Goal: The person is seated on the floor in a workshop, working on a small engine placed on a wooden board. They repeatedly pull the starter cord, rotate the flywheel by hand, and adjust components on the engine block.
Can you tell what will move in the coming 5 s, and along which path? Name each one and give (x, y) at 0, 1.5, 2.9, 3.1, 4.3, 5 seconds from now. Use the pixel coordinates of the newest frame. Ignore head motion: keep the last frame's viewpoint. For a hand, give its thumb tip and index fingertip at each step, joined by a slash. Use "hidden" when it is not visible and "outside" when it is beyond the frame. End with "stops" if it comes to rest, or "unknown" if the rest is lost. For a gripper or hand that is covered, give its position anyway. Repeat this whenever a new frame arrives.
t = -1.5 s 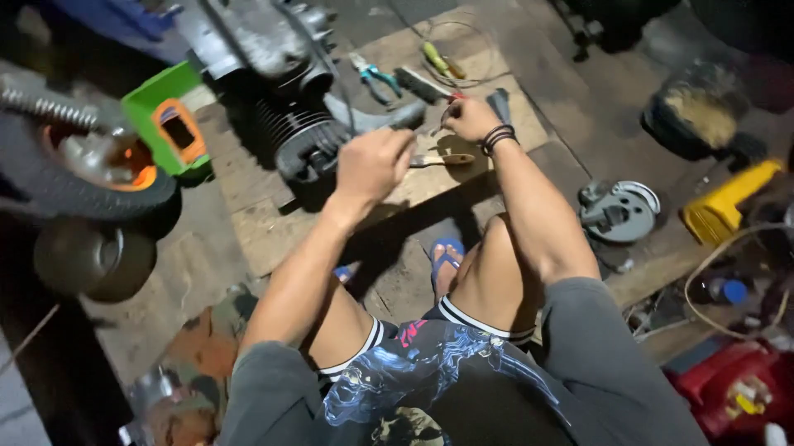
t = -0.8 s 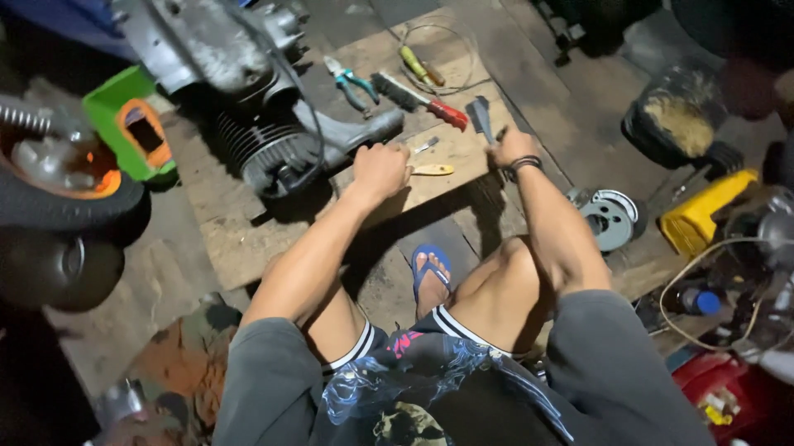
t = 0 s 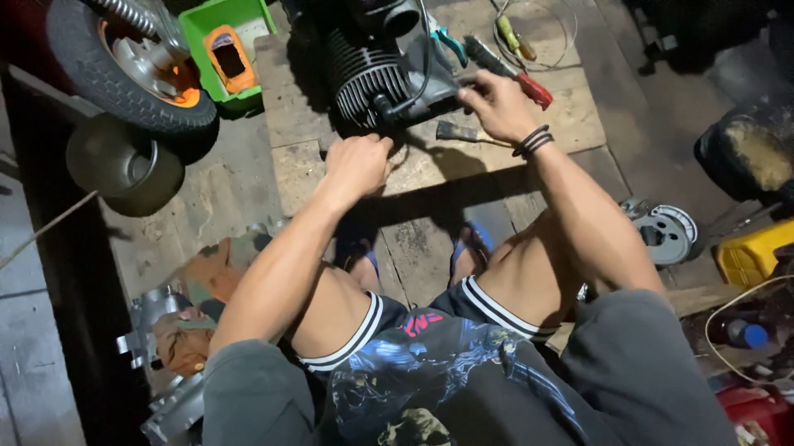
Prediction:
dark grey tapered piece of sandpaper: (457, 87) (461, 83) (453, 114) (451, 98) (452, 96) (453, 89)
left hand: (380, 158)/(382, 154) (354, 150)/(349, 140) (338, 143)/(336, 131) (324, 148)/(327, 128) (322, 151)/(318, 139) (327, 151)/(322, 139)
right hand: (459, 91)/(459, 85) (473, 88)/(473, 87) (480, 116)/(479, 116) (458, 95)/(458, 100) (491, 97)/(480, 93) (487, 87)/(470, 75)

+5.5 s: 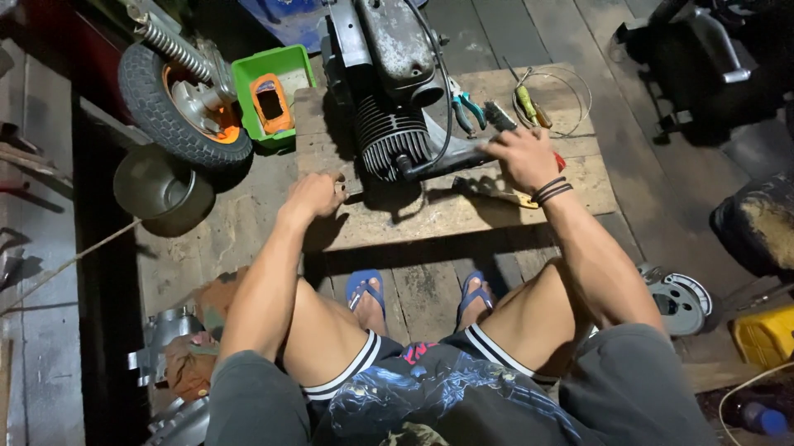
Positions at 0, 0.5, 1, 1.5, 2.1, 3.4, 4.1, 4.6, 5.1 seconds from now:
dark grey tapered piece of sandpaper: (469, 155) (464, 153) (468, 151) (472, 147) (472, 136) (471, 140) (473, 141) (456, 174) (449, 154)
right hand: (498, 155)/(486, 151) (499, 158)/(483, 155) (489, 166)/(481, 147) (504, 159)/(487, 141) (503, 153)/(485, 132) (502, 162)/(487, 141) (497, 158)/(482, 140) (490, 172)/(472, 164) (471, 169)/(455, 157)

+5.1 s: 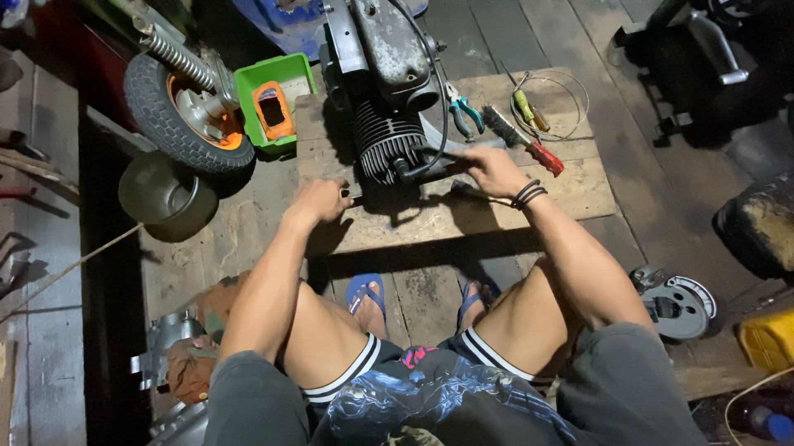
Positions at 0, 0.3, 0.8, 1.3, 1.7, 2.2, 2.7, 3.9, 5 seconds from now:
dark grey tapered piece of sandpaper: (447, 156) (453, 159) (438, 145) (444, 156) (468, 155) (446, 146) (464, 154) (458, 158) (455, 151)
right hand: (469, 171)/(453, 159) (486, 167)/(473, 164) (471, 161)/(452, 143) (470, 168)/(457, 160) (490, 172)/(481, 163) (462, 158)/(452, 141) (488, 168)/(483, 156) (469, 167)/(474, 175) (470, 161)/(467, 162)

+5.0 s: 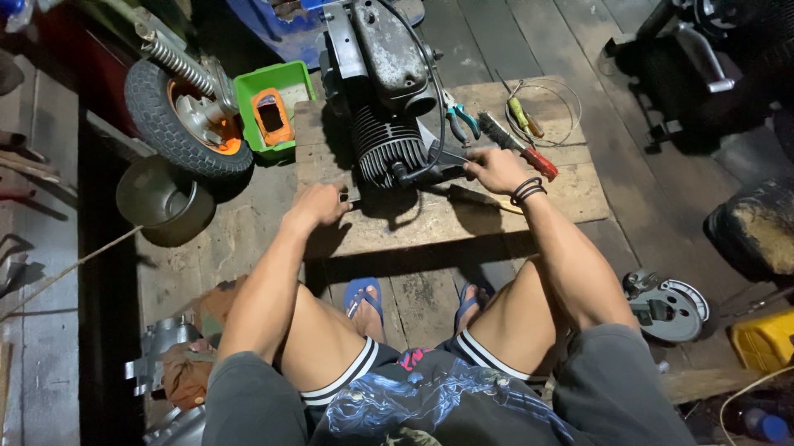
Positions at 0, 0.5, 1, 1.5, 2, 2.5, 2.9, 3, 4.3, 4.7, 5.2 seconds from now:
dark grey tapered piece of sandpaper: (453, 156) (449, 152) (455, 159) (453, 160) (458, 163) (457, 164) (450, 156) (452, 158) (504, 105) (393, 145) (318, 169)
left hand: (350, 210)/(347, 196) (348, 206)/(344, 194) (347, 204)/(344, 192) (348, 205)/(344, 193) (348, 206)/(344, 192) (349, 206)/(346, 195) (349, 206)/(346, 193) (350, 206)/(347, 194) (347, 189)/(348, 176) (380, 154)/(379, 122) (310, 149)/(299, 149)
right hand: (467, 166)/(465, 167) (463, 164)/(461, 163) (465, 170)/(468, 173) (466, 161)/(466, 163) (469, 173)/(475, 180) (468, 176)/(470, 187) (464, 153)/(462, 154) (460, 164)/(461, 170) (509, 130)/(512, 124) (419, 167)/(410, 177) (413, 145)/(406, 132)

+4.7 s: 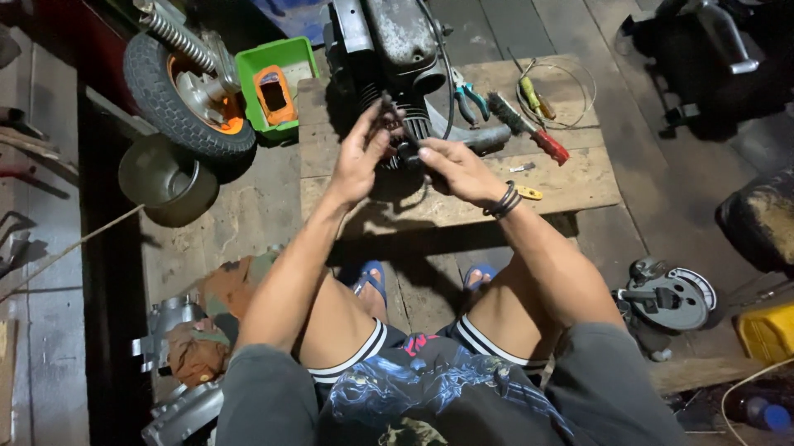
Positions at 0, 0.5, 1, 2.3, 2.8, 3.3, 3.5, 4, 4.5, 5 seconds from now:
dark grey tapered piece of sandpaper: (399, 124) (322, 148) (363, 168) hidden (359, 132) (355, 172) (354, 187) (361, 142) (373, 138) hidden
left hand: (386, 133)/(386, 99) (314, 127)/(302, 127) (369, 135)/(362, 137) (385, 159)/(375, 158) (361, 129)/(351, 129) (374, 171)/(365, 167) (373, 158)/(362, 154) (369, 137)/(358, 135) (378, 141)/(368, 138) (376, 160)/(369, 154)
right hand: (427, 147)/(417, 157) (421, 124)/(414, 110) (437, 117)/(430, 110) (443, 122)/(436, 113) (452, 123)/(444, 113) (442, 125)/(434, 115) stops

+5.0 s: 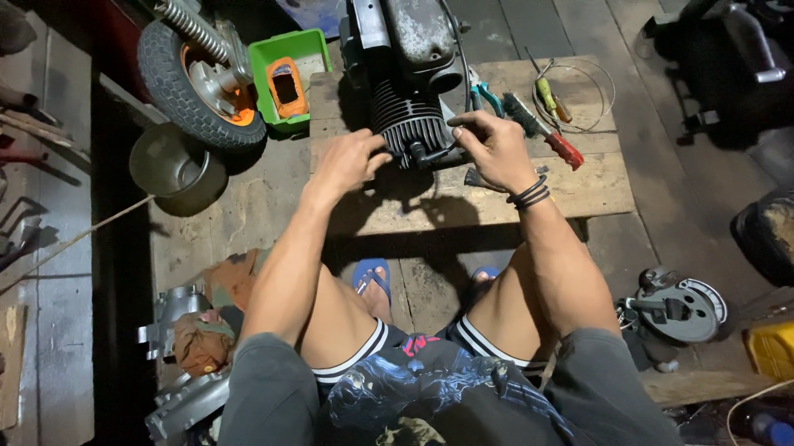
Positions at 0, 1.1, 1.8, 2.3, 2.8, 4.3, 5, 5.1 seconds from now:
dark grey tapered piece of sandpaper: hidden hidden hidden (324, 176) (321, 164) hidden (412, 155) (408, 150)
left hand: (387, 159)/(380, 153) (393, 164)/(384, 158) (388, 155)/(380, 148) (393, 145)/(386, 137) (392, 131)/(384, 126) (388, 124)/(380, 121) (418, 159)/(417, 147) (406, 160)/(402, 153)

